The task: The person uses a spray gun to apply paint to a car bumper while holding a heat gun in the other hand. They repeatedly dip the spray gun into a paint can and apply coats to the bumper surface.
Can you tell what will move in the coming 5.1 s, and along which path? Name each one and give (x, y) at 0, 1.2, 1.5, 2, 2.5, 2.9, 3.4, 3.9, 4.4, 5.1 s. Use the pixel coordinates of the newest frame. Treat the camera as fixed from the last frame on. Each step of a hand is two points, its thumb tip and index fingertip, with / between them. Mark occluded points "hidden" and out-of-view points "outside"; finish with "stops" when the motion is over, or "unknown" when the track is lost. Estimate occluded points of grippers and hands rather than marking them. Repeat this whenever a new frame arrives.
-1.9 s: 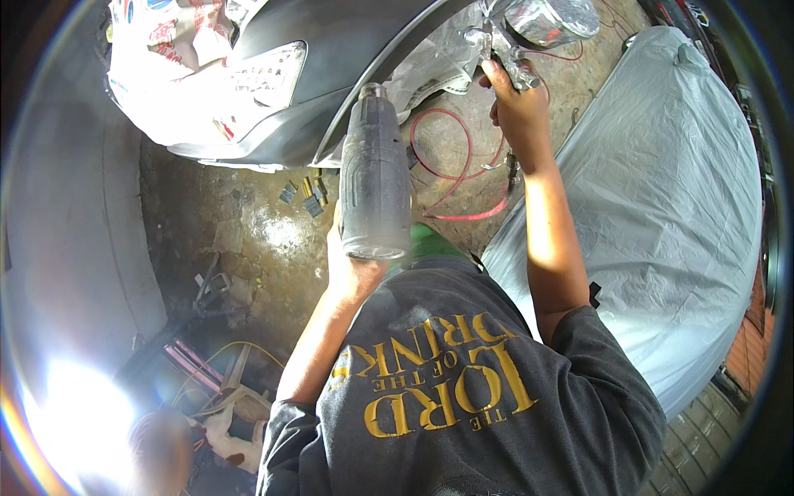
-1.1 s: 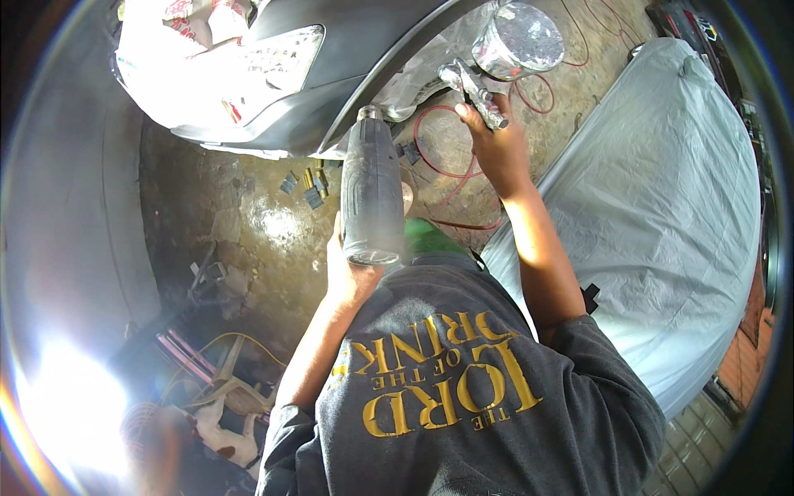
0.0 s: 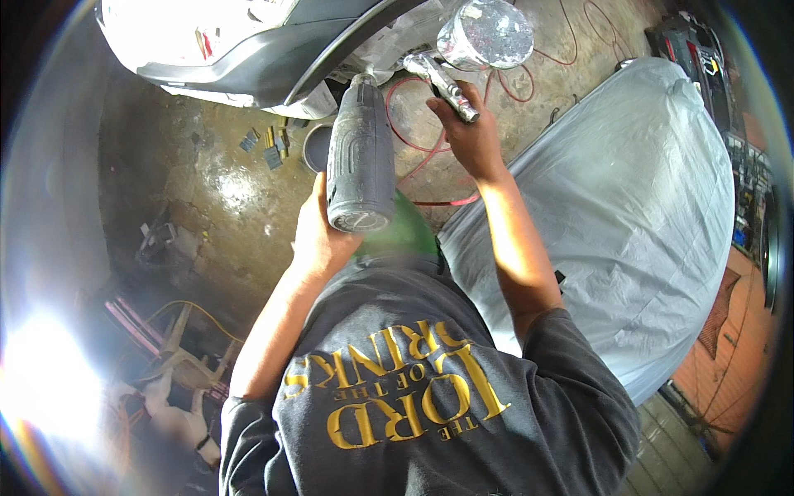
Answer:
gray heat gun: (361, 157) (371, 171) (363, 175) (354, 182) (351, 168) (348, 144) (387, 117) (367, 134) (370, 121) (341, 132)
metal spray gun with paint cup: (453, 68) (422, 68) (407, 80) (375, 90) (373, 80) (387, 72) (485, 45) (441, 48) (459, 35) (422, 19)
left hand: (374, 211)/(347, 171) (400, 214)/(366, 186) (394, 214)/(363, 194) (384, 220)/(356, 201) (376, 205)/(347, 183) (366, 180)/(340, 158) (397, 162)/(372, 138) (387, 175)/(358, 153) (390, 168)/(364, 140) (369, 181)/(345, 151)
right hand: (430, 105)/(445, 90) (411, 104)/(424, 82) (403, 118)/(411, 95) (379, 127)/(387, 103) (371, 115)/(385, 97) (382, 105)/(395, 91) (462, 73)/(480, 65) (425, 80)/(442, 70) (442, 66)/(457, 64) (401, 48)/(415, 56)

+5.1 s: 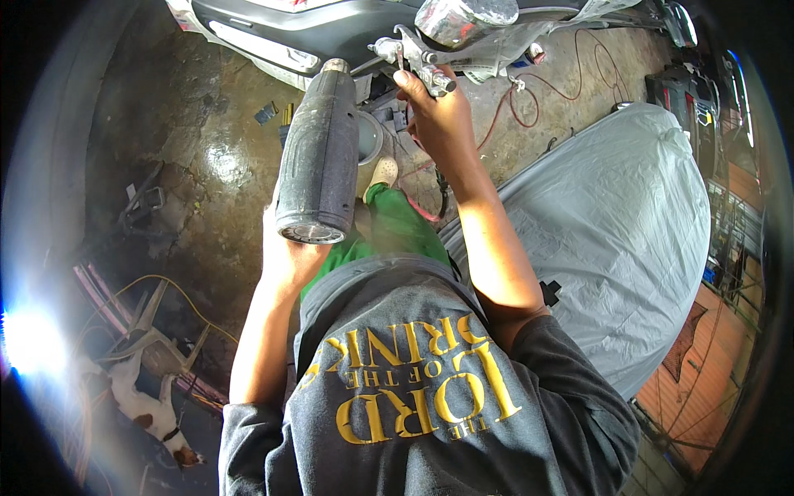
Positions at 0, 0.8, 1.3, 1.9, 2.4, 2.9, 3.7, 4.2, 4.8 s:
gray heat gun: (319, 155) (365, 144) (378, 143) (403, 124) (406, 126) (386, 141) (396, 151) (395, 124) (411, 101)
metal spray gun with paint cup: (431, 45) (523, 48) (538, 53) (531, 46) (585, 58) (544, 45) (572, 68) (492, 68) (551, 75)
left hand: (338, 211)/(320, 175) (376, 212)/(353, 160) (383, 213)/(363, 163) (406, 199)/(386, 137) (408, 203)/(386, 138) (393, 214)/(369, 156) (403, 222)/(365, 158) (396, 186)/(366, 130) (402, 162)/(371, 104)
right hand: (399, 76)/(413, 81) (490, 64)/(486, 74) (510, 68)/(499, 76) (505, 60)/(498, 66) (549, 61)/(545, 65) (515, 65)/(507, 69) (538, 80)/(540, 80) (461, 99)/(463, 99) (516, 93)/(516, 93)

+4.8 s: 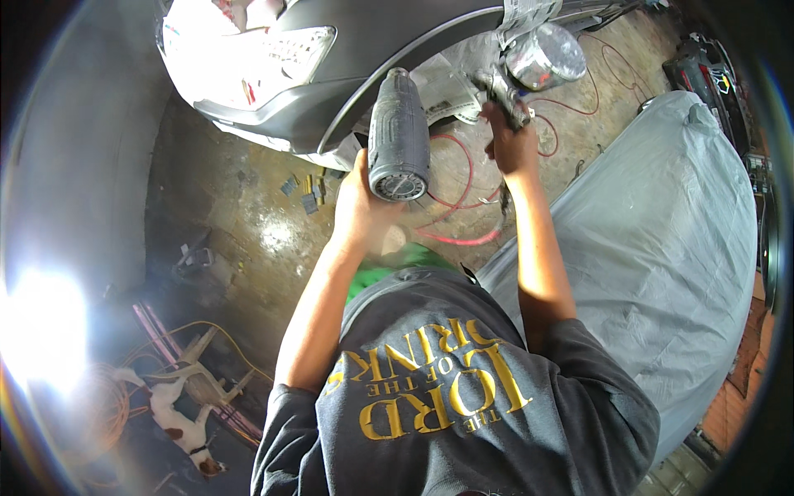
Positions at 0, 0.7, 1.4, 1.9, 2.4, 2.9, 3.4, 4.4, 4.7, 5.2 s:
gray heat gun: (398, 138) (365, 112) (397, 144) (369, 153) (362, 162) (303, 202) (333, 200) (259, 231) (258, 235) (242, 229)
metal spray gun with paint cup: (515, 78) (489, 232) (477, 250) (479, 244) (482, 242) (476, 245) (454, 214) (323, 188) (322, 190) (305, 184)
left hand: (402, 192)/(368, 148) (384, 159)/(350, 121) (398, 184)/(379, 154) (378, 193)/(354, 164) (374, 200)/(351, 181) (321, 229)/(301, 219) (341, 236)/(322, 217) (263, 264)/(260, 251) (259, 266)/(255, 252) (245, 259)/(240, 248)
right hand: (488, 106)/(494, 108) (468, 258)/(481, 247) (461, 270)/(475, 261) (461, 262)/(471, 254) (465, 260)/(475, 250) (459, 264)/(470, 252) (440, 238)/(444, 227) (296, 203)/(315, 199) (295, 203)/(315, 201) (278, 201)/(296, 199)

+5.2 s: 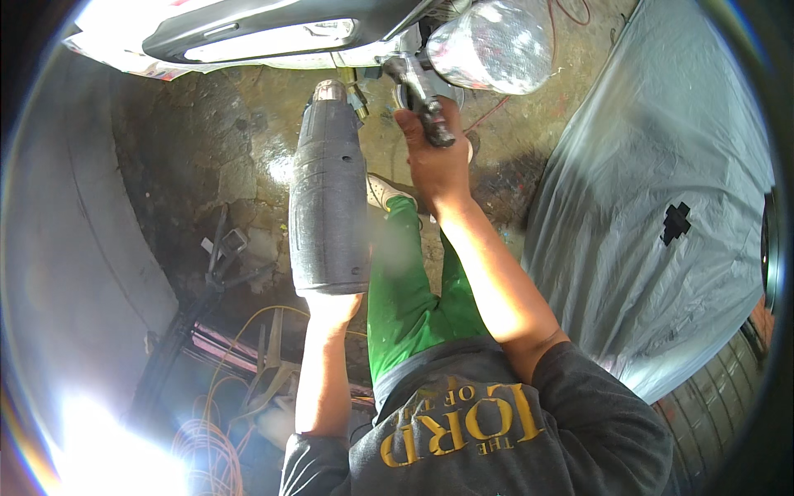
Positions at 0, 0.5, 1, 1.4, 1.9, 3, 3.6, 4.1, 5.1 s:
gray heat gun: (329, 192) (299, 196) (281, 200) (295, 192) (243, 206) (272, 173) (288, 162) (321, 145) (352, 161)
metal spray gun with paint cup: (439, 77) (412, 72) (369, 67) (456, 81) (292, 59) outside outside hidden hidden
left hand: (360, 243)/(341, 228) (329, 246)/(310, 233) (315, 246)/(294, 235) (334, 246)/(316, 226) (283, 253)/(269, 233) (323, 232)/(310, 230) (340, 238)/(316, 207) (375, 237)/(346, 198) (398, 259)/(364, 212)
right hand: (396, 117)/(419, 106) (372, 112)/(399, 103) (332, 118)/(360, 101) (408, 116)/(432, 112) (266, 109)/(295, 96) (355, 38)/(404, 31) outside outside outside

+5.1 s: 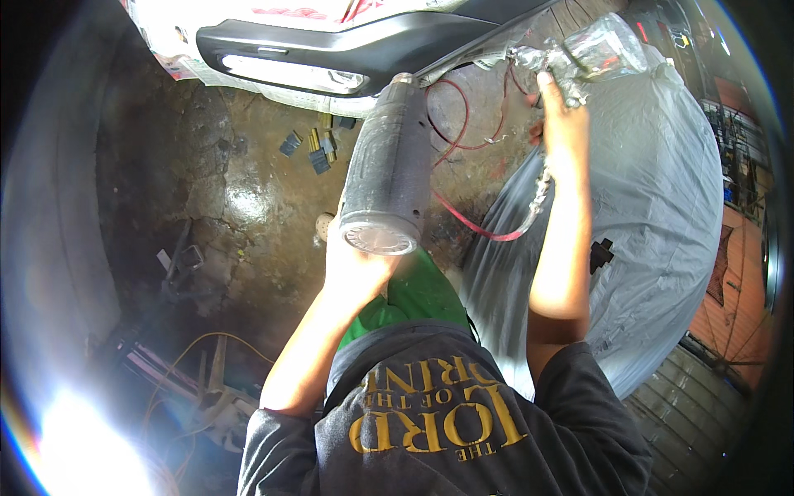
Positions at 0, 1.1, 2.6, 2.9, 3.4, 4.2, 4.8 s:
gray heat gun: (387, 167) (360, 197) (393, 181) (393, 184) (395, 181) (396, 156) (379, 143)
metal spray gun with paint cup: (569, 66) (457, 126) (473, 142) (473, 136) (475, 134) (529, 103) (505, 68)
left hand: (405, 236)/(389, 200) (386, 253)/(363, 226) (406, 230)/(378, 200) (401, 233)/(373, 193) (402, 236)/(391, 208) (423, 213)/(381, 184) (408, 196)/(385, 187)
right hand: (543, 76)/(537, 83) (430, 162)/(443, 158) (450, 167)/(457, 162) (454, 157)/(458, 153) (458, 159)/(463, 152) (507, 120)/(512, 119) (484, 99)/(487, 96)

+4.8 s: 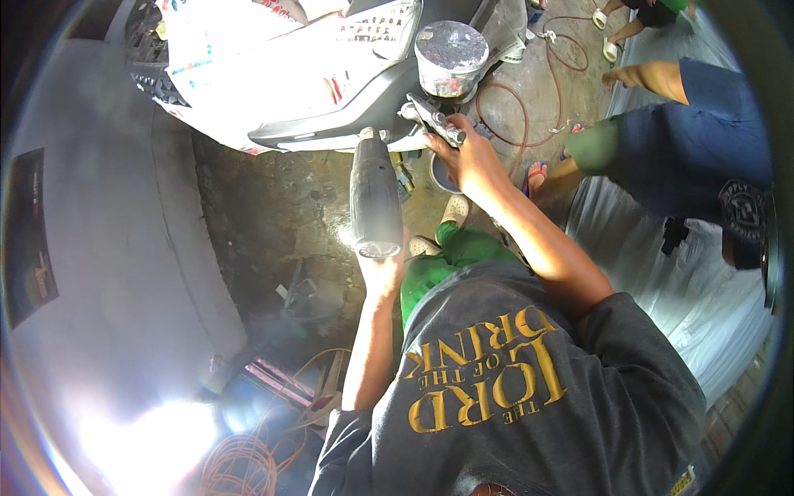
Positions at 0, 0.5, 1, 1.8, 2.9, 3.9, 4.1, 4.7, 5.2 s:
gray heat gun: (375, 196) (392, 183) (440, 161) (447, 156) (433, 141) (436, 129) (438, 128) (419, 155) (449, 136)
metal spray gun with paint cup: (440, 99) (462, 71) (521, 68) (537, 64) (520, 37) (529, 11) (550, 23) (487, 41) (533, 37)
left hand: (404, 228)/(391, 225) (423, 215)/(408, 209) (461, 204)/(450, 190) (467, 208)/(464, 191) (463, 189)/(450, 178) (472, 176)/(457, 169) (474, 175)/(454, 167) (456, 195)/(430, 183) (479, 186)/(456, 166)
right hand: (424, 139)/(444, 127) (445, 102)/(461, 93) (500, 96)/(508, 96) (515, 79)/(523, 80) (501, 58)/(503, 60) (507, 26)/(511, 25) (526, 35)/(532, 40) (482, 77)/(499, 66) (515, 60)/(524, 55)

